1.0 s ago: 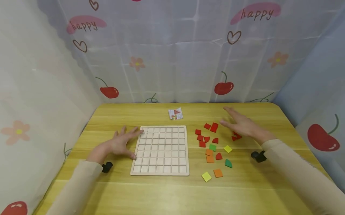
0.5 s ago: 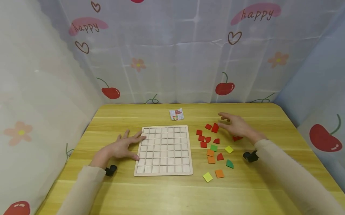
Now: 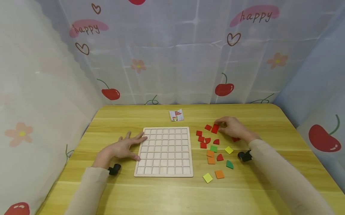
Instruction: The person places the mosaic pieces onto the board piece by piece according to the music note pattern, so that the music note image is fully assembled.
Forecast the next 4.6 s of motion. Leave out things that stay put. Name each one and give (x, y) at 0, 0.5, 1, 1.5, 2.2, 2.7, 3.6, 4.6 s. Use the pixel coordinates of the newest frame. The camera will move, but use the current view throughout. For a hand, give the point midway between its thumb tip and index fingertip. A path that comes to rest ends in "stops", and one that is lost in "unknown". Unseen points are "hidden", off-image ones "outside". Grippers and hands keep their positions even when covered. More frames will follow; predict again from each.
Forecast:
red square tile: (216, 127) (216, 126) (217, 125) (207, 121) (184, 120) (171, 119) (165, 130) (165, 131)
right hand: (218, 126) (217, 127) (217, 125) (208, 121) (186, 120) (172, 121) (167, 130) (167, 131)

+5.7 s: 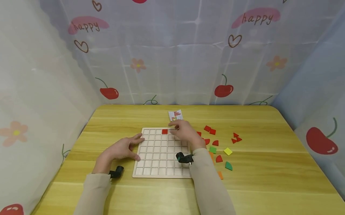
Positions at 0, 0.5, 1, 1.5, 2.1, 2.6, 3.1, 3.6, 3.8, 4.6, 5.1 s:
red triangle tile: (239, 140) (239, 140) (239, 140) (239, 140) (238, 138) (239, 139) (241, 138) (242, 138) (242, 137) (234, 134) (224, 133)
right hand: (171, 128) (187, 124) (213, 125) (234, 130) (239, 137) (238, 140) (238, 140) (240, 139) (241, 138) (231, 135) (222, 134)

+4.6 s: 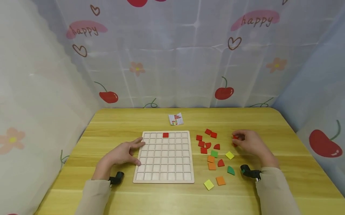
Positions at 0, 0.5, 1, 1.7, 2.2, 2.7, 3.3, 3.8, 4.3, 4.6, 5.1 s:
red triangle tile: (236, 137) (226, 136) (210, 133) (188, 129) (173, 131) (171, 134) stops
right hand: (233, 138) (223, 137) (209, 135) (186, 130) (170, 132) (169, 135) (170, 134) (171, 134) (177, 131) (188, 132) (209, 132)

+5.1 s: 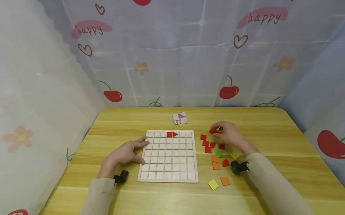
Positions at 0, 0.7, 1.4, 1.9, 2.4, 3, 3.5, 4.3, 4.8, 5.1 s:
red square tile: (218, 135) (218, 135) (217, 134) (218, 134) (217, 133) (205, 132) (185, 129) (168, 137) (168, 141) (168, 141)
right hand: (213, 132) (222, 135) (219, 136) (221, 135) (220, 135) (207, 133) (188, 132) (169, 138) (170, 141) (171, 141)

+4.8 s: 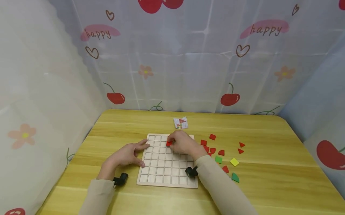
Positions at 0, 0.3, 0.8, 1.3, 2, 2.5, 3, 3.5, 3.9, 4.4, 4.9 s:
red square tile: (212, 137) (212, 137) (212, 137) (212, 137) hidden hidden (212, 136) (213, 137) (208, 137) (198, 137) (186, 140)
right hand: (171, 145) (172, 144) (171, 145) (170, 144) (191, 139) (205, 136) (213, 136) (213, 138) (208, 138) (198, 138) (185, 141)

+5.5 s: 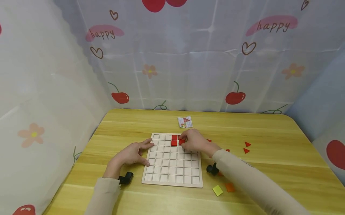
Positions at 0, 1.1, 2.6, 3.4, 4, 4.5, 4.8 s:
right hand: (182, 142) (180, 143) (192, 142) (215, 144) (236, 146) (244, 151) (245, 151)

